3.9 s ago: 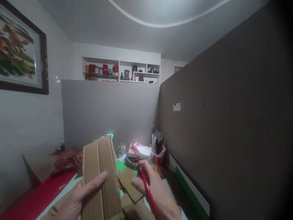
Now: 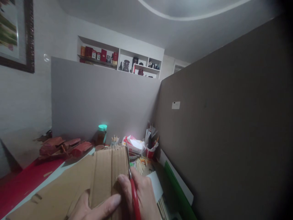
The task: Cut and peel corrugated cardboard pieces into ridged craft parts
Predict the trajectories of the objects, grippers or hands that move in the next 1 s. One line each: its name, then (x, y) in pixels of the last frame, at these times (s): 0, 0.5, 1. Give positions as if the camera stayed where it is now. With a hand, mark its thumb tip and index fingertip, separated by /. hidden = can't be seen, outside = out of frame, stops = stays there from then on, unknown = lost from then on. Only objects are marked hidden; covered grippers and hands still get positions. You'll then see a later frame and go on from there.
red-handled scissors: (131, 180) (137, 179) (153, 164)
right hand: (120, 174)/(126, 187) (124, 169)/(128, 188) (140, 160)/(147, 144)

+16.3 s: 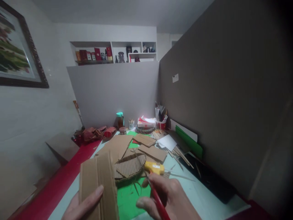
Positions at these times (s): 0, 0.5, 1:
red-handled scissors: (153, 189) (138, 173) (140, 142)
right hand: (137, 201)/(143, 198) (134, 184)/(127, 168) (116, 159)/(128, 140)

